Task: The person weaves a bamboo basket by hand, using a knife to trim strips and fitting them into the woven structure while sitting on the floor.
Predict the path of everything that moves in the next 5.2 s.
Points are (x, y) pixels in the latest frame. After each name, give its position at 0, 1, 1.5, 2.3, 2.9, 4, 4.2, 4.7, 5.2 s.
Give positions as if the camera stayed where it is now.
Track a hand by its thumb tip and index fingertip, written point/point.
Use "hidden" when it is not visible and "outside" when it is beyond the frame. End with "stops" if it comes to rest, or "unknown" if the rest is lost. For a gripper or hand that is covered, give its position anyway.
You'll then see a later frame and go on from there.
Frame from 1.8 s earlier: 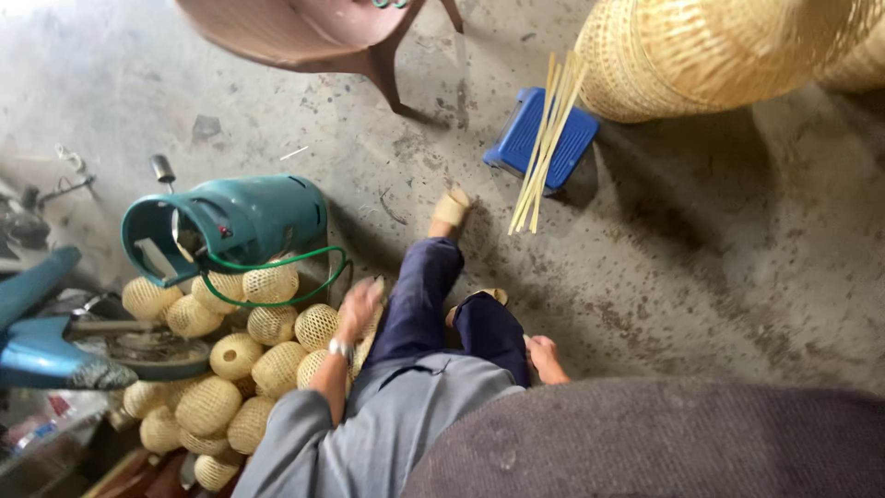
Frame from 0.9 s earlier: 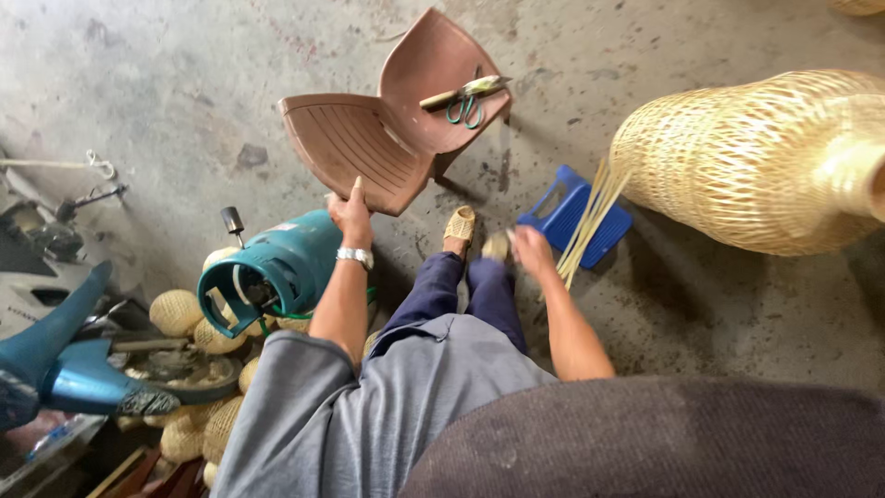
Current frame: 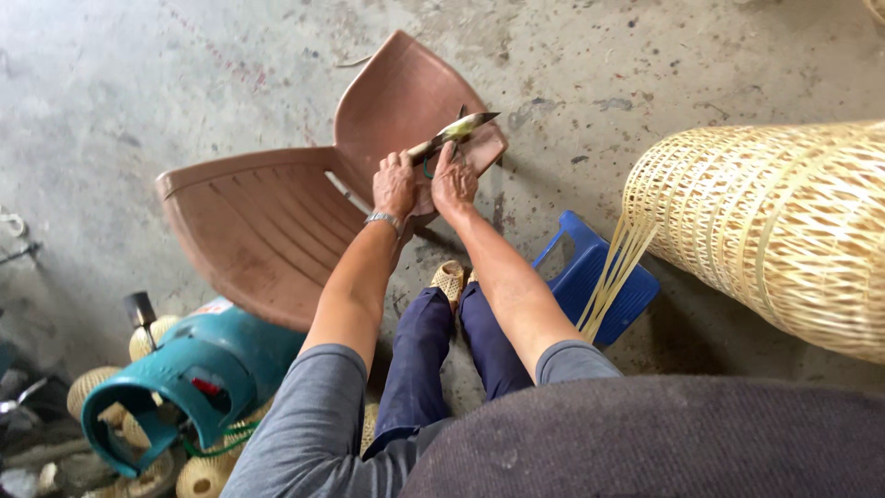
brown plastic chair: (343, 180) (343, 180) (343, 180) (389, 202) (332, 277) (303, 301) (322, 295) (368, 279) (414, 264)
knife with wooden handle: (449, 134) (413, 125) (536, 278) (576, 334) (590, 349) (493, 372) (506, 346) (492, 286) (543, 276)
green-handled scissors: (451, 145) (553, 252) outside stops
left hand: (413, 175)/(405, 150) (428, 181)/(420, 172) (515, 315)/(511, 298) (368, 275)/(356, 269) (288, 351)/(275, 353) (375, 311)/(367, 299) (382, 293)/(375, 283) (432, 299)/(443, 285) (427, 308)/(440, 288)
right hand: (443, 162)/(452, 136) (518, 230)/(531, 223) (563, 301)/(548, 305) (564, 331)/(561, 336) (579, 345)/(580, 352) (483, 356)/(481, 346) (487, 342)/(494, 337) (486, 287)/(474, 287) (531, 260)/(523, 264)

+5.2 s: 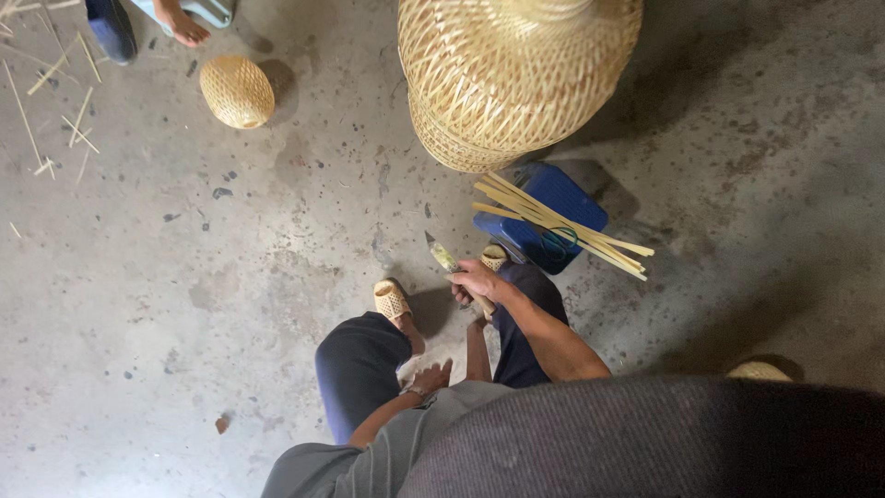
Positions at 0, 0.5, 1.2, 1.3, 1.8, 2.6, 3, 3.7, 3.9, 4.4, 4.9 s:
brown plastic chair: (463, 362) (455, 379) hidden hidden hidden hidden hidden hidden hidden hidden hidden
knife with wooden handle: (455, 271) (435, 248) (442, 203) (452, 166) (492, 98) outside (472, 94) (486, 116) (489, 119) (496, 120) (510, 123)
funnel-shaped woven bamboo basket top: (523, 55) (523, 55) (523, 55) (523, 55) outside outside outside outside outside outside (51, 352)
left hand: (460, 370)/(455, 353) (475, 354)/(465, 347) (393, 295)/(374, 285) (346, 296)/(319, 287) (305, 310)/(273, 303) (302, 256)/(274, 251) (221, 238)/(225, 203) (257, 233)/(249, 217) (258, 235)/(246, 218) (247, 239)/(244, 214) (268, 231)/(258, 209)
right hand: (447, 277)/(452, 282) (432, 255)/(429, 250) (419, 188)/(426, 195) (428, 161)/(436, 169) outside outside (430, 101)/(438, 97) (445, 120)/(451, 121) (449, 122)/(455, 119) (456, 121)/(462, 123) (470, 123)/(475, 126)

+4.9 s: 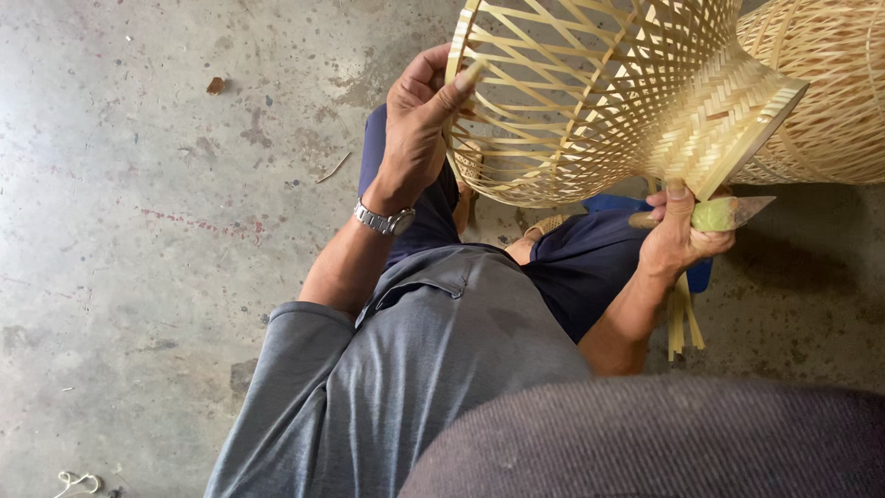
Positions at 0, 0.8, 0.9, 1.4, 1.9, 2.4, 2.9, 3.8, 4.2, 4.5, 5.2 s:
knife with wooden handle: (709, 214) (704, 194) (708, 190) (709, 198) (714, 209) (714, 214) (711, 221) (705, 215) (695, 215) (693, 217) (648, 232)
funnel-shaped woven bamboo basket top: (611, 94) (603, 92) (607, 98) (607, 100) (615, 108) (614, 125) (619, 118) (614, 116) (605, 112) (608, 109) (589, 100)
left hand: (461, 78)/(468, 48) (464, 89)/(461, 51) (467, 83)/(467, 48) (481, 87)/(474, 47) (458, 85)/(484, 68) (478, 137)/(496, 135) (473, 127)/(492, 117) (493, 125)/(491, 99) (484, 114)/(484, 90) (470, 105)/(488, 74) (462, 107)/(462, 85)
right hand: (682, 179)/(678, 184) (678, 168)/(669, 169) (686, 163)/(673, 167) (685, 169)/(670, 176) (696, 179)/(682, 183) (697, 190)/(694, 189) (695, 194)/(685, 196) (688, 188)/(676, 192) (678, 189)/(669, 189) (678, 191)/(664, 195) (624, 204)/(619, 207)

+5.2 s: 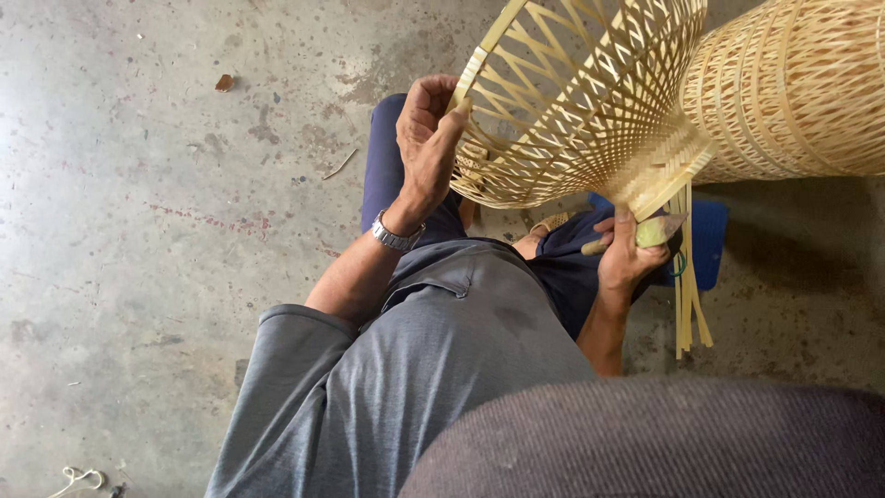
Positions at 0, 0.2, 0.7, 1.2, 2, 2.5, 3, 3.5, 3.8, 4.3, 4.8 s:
knife with wooden handle: (647, 232) (634, 240) (624, 236) (647, 229) (623, 221) (633, 223) (624, 227) (631, 229) (671, 212) (634, 149) (676, 164)
funnel-shaped woven bamboo basket top: (588, 100) (577, 102) (570, 95) (585, 92) (575, 94) (584, 89) (584, 84) (587, 84) (571, 85) (552, 77) (562, 84)
left hand: (461, 106)/(461, 85) (444, 108)/(448, 85) (435, 110)/(438, 92) (445, 106)/(450, 91) (444, 107)/(447, 87) (447, 108)/(453, 94) (445, 107)/(451, 90) (445, 80)/(459, 56) (467, 74)/(475, 49) (476, 65)/(483, 43) (490, 77)/(498, 53)
right hand: (623, 204)/(618, 207) (611, 211)/(608, 211) (599, 210)/(593, 211) (627, 202)/(624, 199) (604, 204)/(601, 201) (610, 197)/(607, 203) (604, 203)/(603, 216) (610, 206)/(611, 211) (667, 213)/(678, 180) (558, 141)/(591, 89) (546, 114)/(519, 62)

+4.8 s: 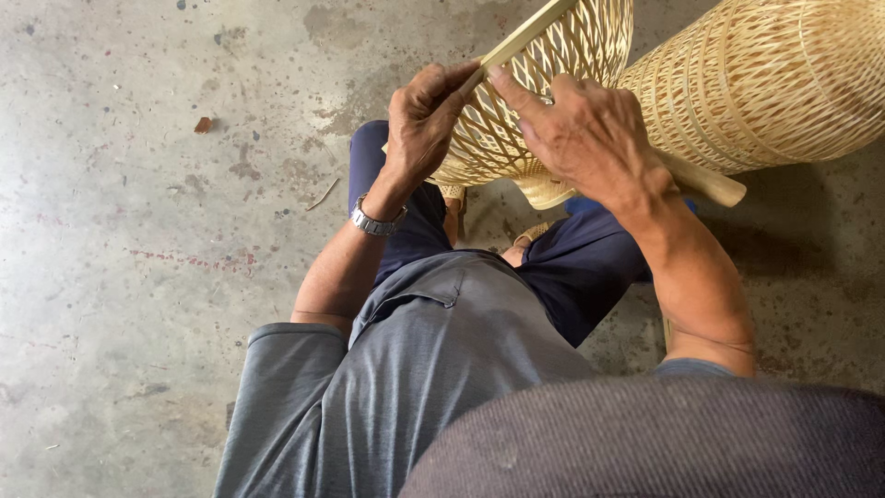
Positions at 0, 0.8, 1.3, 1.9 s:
knife with wooden handle: (650, 156) (669, 125) (620, 198) (639, 190)
funnel-shaped woven bamboo basket top: (539, 90) (539, 95) (546, 71) (552, 81)
left hand: (472, 87)/(479, 66) (458, 82)/(464, 59) (414, 74)/(421, 46) (417, 82)/(431, 73)
right hand: (527, 119)/(499, 72) (678, 65)/(707, 21) (614, 150)/(618, 169) (619, 146)/(632, 167)

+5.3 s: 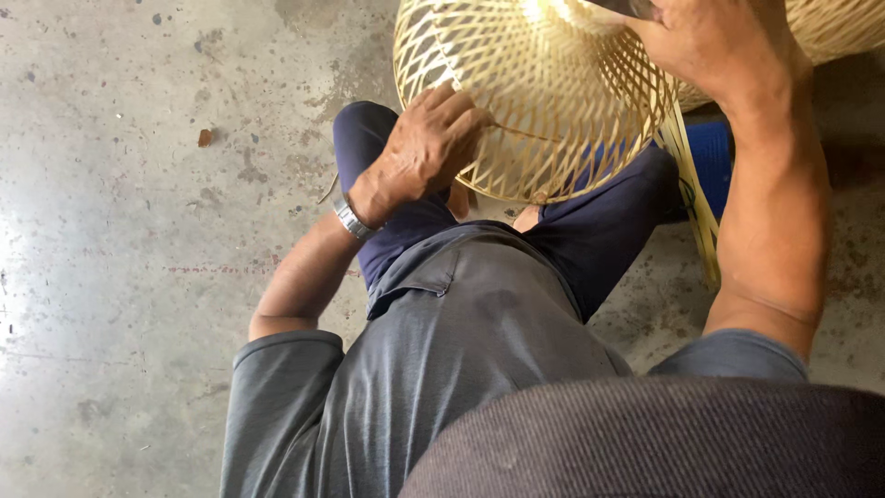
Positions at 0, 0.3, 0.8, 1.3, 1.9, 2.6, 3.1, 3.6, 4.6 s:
knife with wooden handle: (633, 10) (705, 28) (651, 84) (665, 107) (654, 140) (625, 171) (638, 164) (632, 166) (620, 172)
funnel-shaped woven bamboo basket top: (539, 76) (512, 64) (520, 49) (541, 62) (543, 52) (536, 57) stops
left hand: (473, 136)/(484, 115) (382, 95)/(351, 63) (387, 96)/(406, 83) (410, 128)/(434, 120) (406, 99)/(420, 73) (388, 97)/(410, 83) (407, 91)/(424, 68) (406, 86)/(418, 61) (404, 84)/(419, 65)
right hand: (608, 13)/(643, 4) (635, 27)/(659, 31) (605, 72)/(629, 85) (631, 85)/(642, 92) (618, 115)/(639, 124) (592, 144)/(609, 145) (609, 136)/(622, 147) (603, 139)/(618, 152) (591, 146)/(606, 151)

